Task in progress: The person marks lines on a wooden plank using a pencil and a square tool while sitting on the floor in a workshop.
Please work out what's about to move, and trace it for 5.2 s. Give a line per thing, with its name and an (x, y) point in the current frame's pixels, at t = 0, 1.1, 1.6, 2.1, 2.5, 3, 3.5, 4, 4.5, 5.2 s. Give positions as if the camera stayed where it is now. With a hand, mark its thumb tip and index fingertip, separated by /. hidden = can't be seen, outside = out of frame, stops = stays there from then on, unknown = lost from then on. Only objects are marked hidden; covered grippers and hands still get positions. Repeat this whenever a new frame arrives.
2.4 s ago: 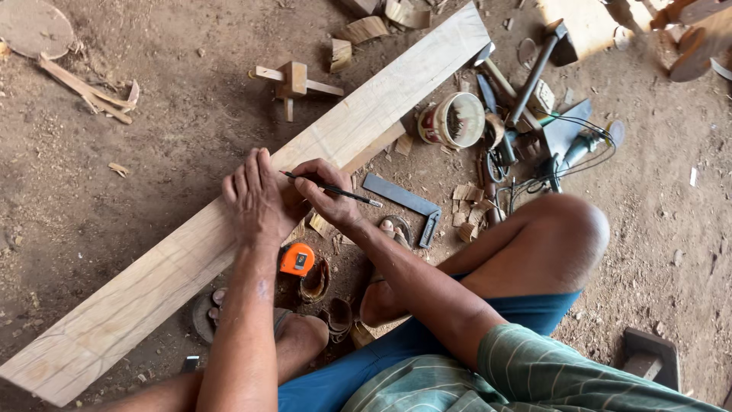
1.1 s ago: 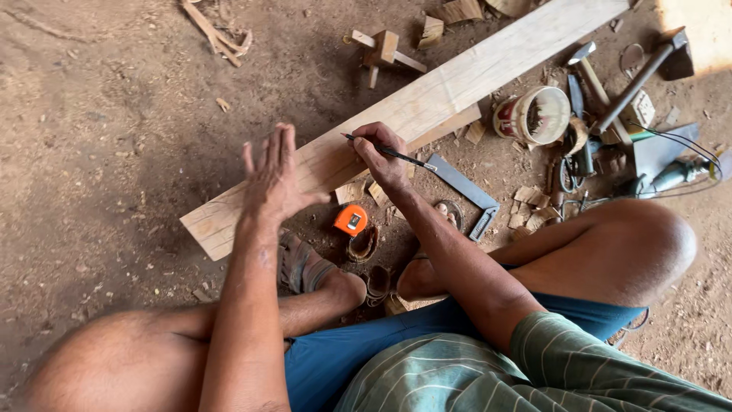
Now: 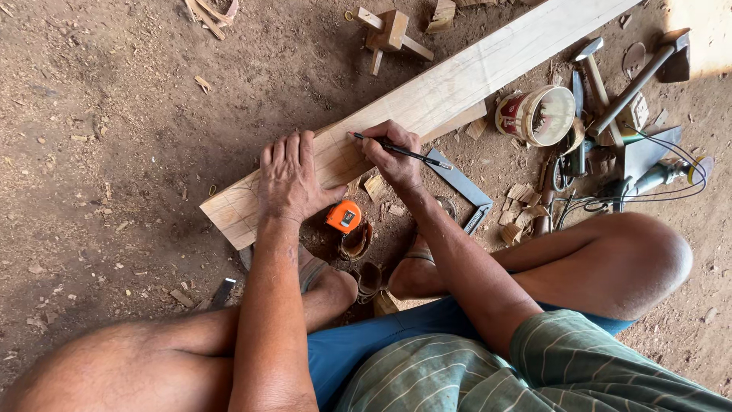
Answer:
long pale wooden plank: (432, 101) (433, 99) (438, 96) (433, 97) (433, 97) (430, 100) (434, 92) (421, 96) (422, 97) (412, 102)
black pencil: (398, 150) (400, 148) (405, 156) (403, 161) (403, 161) (398, 159) (420, 142) (404, 138) (404, 137) (396, 141)
left hand: (344, 194)/(304, 128) (342, 193)/(305, 130) (349, 188)/(313, 125) (364, 178)/(328, 119) (364, 177)/(328, 121) (365, 180)/(331, 121) (355, 185)/(320, 123) (332, 187)/(298, 123) (332, 185)/(300, 123) (328, 190)/(293, 129)
right hand: (367, 138)/(366, 137) (369, 133)/(367, 129) (380, 138)/(380, 133) (381, 139)/(382, 137) (378, 138)/(380, 136) (369, 141)/(372, 133) (393, 124)/(390, 120) (377, 127)/(375, 119) (376, 125)/(375, 117) (370, 131)/(369, 123)

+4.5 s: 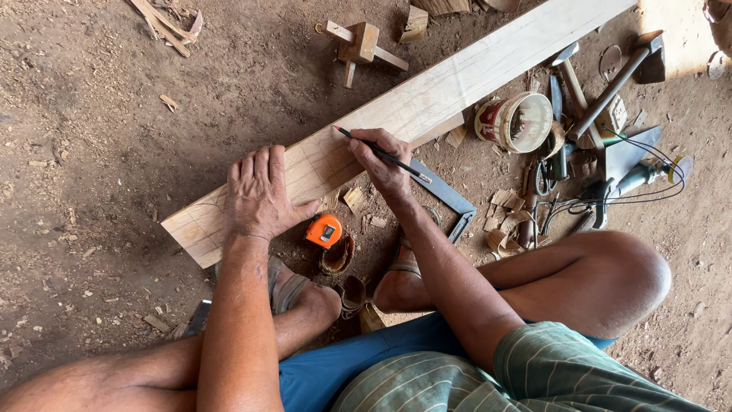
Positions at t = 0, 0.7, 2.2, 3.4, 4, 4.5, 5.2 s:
long pale wooden plank: (400, 112) (391, 117) (402, 113) (403, 112) (405, 106) (415, 107) (437, 96)
black pencil: (383, 154) (376, 158) (378, 156) (396, 153) (409, 142) (371, 169) (393, 161)
left hand: (313, 205)/(275, 144) (308, 209)/(269, 150) (310, 206)/(272, 146) (310, 206)/(273, 147) (310, 207)/(273, 148) (328, 193)/(304, 118) (302, 227)/(254, 159)
right hand: (354, 144)/(353, 134) (348, 150)/(347, 141) (348, 147)/(349, 137) (372, 140)/(368, 136) (384, 125)/(383, 118) (353, 152)/(347, 143) (369, 141)/(369, 135)

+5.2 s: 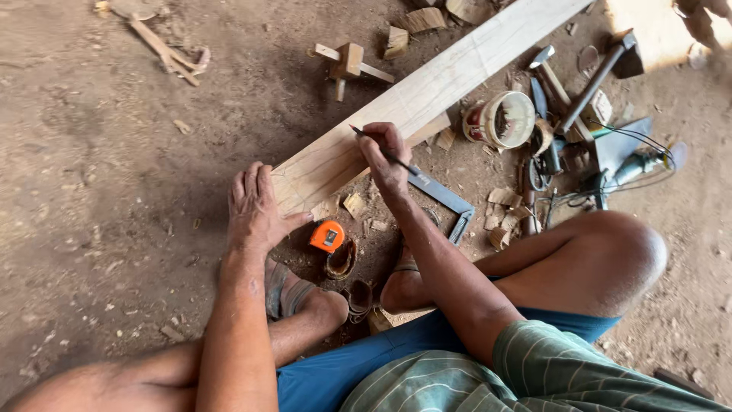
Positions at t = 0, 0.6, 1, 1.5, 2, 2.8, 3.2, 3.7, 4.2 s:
long pale wooden plank: (423, 94) (426, 93) (427, 92) (424, 93) (422, 98) (417, 99) (418, 103) (446, 120) (490, 122)
black pencil: (389, 154) (393, 149) (394, 149) (393, 151) (387, 161) (351, 182) (432, 148) (419, 165) hidden
left hand: (309, 222)/(264, 162) (320, 217)/(279, 160) (321, 216)/(279, 158) (320, 214)/(280, 158) (319, 215)/(278, 158) (314, 214)/(278, 156) (328, 223)/(277, 164) (357, 258)/(308, 207) (371, 293)/(342, 237)
right hand: (366, 137)/(365, 133) (371, 132)/(371, 128) (371, 132)/(371, 128) (372, 133)/(371, 131) (366, 143)/(365, 144) (324, 164)/(321, 151) (427, 132)/(444, 123) (415, 160)/(414, 169) (459, 160)/(426, 163)

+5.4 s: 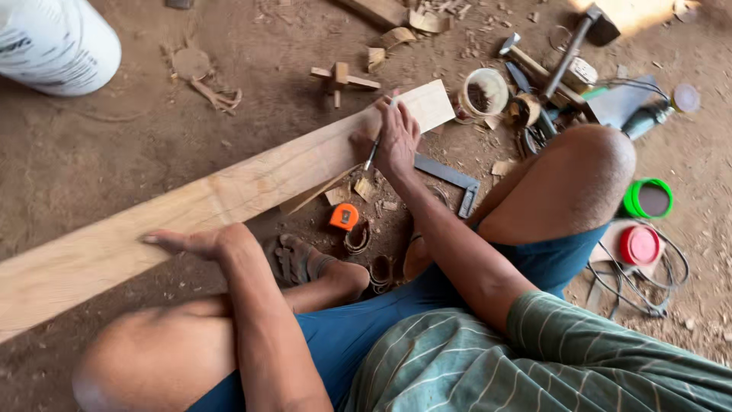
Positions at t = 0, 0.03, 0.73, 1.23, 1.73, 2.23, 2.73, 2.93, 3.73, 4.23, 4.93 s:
long pale wooden plank: (206, 204) (209, 209) (246, 210) (257, 201) (265, 195) (266, 189) (266, 187) (266, 190) (267, 190) (293, 183) (295, 180)
black pencil: (377, 140) (378, 141) (384, 126) (413, 108) (383, 114) (384, 115) (382, 113) (382, 114) (387, 113) (394, 125) (391, 125)
left hand: (149, 239)/(160, 228) (155, 244)/(166, 235) (325, 158)/(300, 143) (334, 180)/(297, 141) (339, 178)/(301, 140) (339, 177)/(302, 136) (337, 174)/(301, 132) (338, 175)/(301, 134) (338, 173)/(301, 134) (363, 159)/(323, 124) (363, 159)/(325, 124)
right hand: (359, 135)/(375, 107) (361, 137)/(377, 110) (369, 128)/(380, 110) (396, 99)/(387, 97) (360, 114)/(357, 112) (361, 116)/(359, 113) (358, 110)/(358, 110) (360, 109)/(359, 108) (364, 114)/(362, 113) (372, 111)/(376, 111) (371, 110)/(374, 110)

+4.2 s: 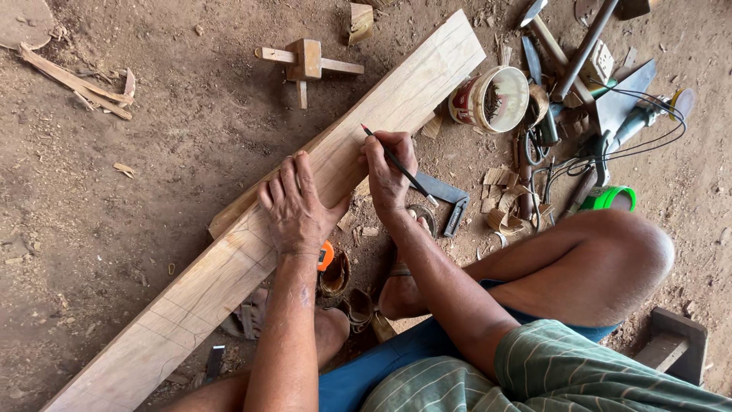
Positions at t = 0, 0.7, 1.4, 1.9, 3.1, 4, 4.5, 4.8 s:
long pale wooden plank: (252, 238) (255, 235) (253, 237) (253, 237) (202, 265) stops
black pencil: (399, 165) (395, 163) (386, 159) (389, 159) (402, 141) (388, 141) (387, 140) (396, 137)
left hand: (349, 196)/(295, 149) (348, 195)/(298, 150) (349, 194)/(298, 149) (349, 195)/(299, 151) (306, 227)/(260, 175) (303, 226)/(253, 176) stops
right hand: (370, 139)/(375, 138) (368, 135)/(373, 136) (355, 142)/(360, 136) (360, 138)/(365, 133) (377, 138)/(370, 130) (366, 139)/(363, 131) (363, 137)/(360, 130) (375, 133)/(370, 131)

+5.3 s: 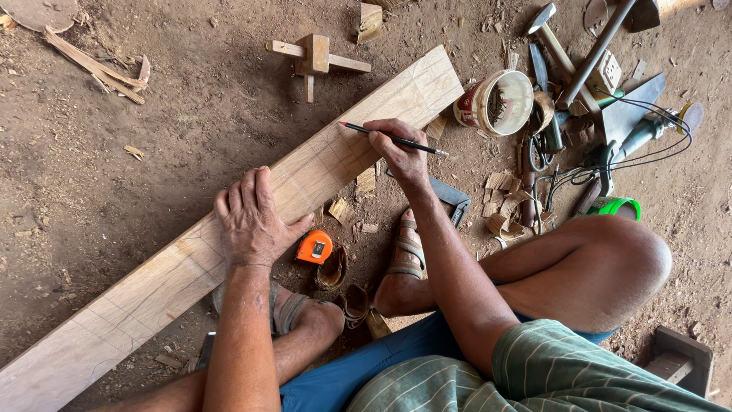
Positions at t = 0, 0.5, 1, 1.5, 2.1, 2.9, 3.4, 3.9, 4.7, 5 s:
black pencil: (395, 138) (405, 137) (460, 133) (477, 133) (435, 129) (427, 130) (426, 129) (426, 129) (427, 126) (431, 130)
right hand: (371, 135)/(368, 127) (382, 135)/(375, 132) (444, 108)/(431, 100) (468, 109)/(465, 102) (419, 109)/(414, 101) (408, 111)/(409, 100) (406, 111)/(408, 99) (406, 110)/(409, 98) (405, 109)/(407, 97) (411, 114)/(408, 107)

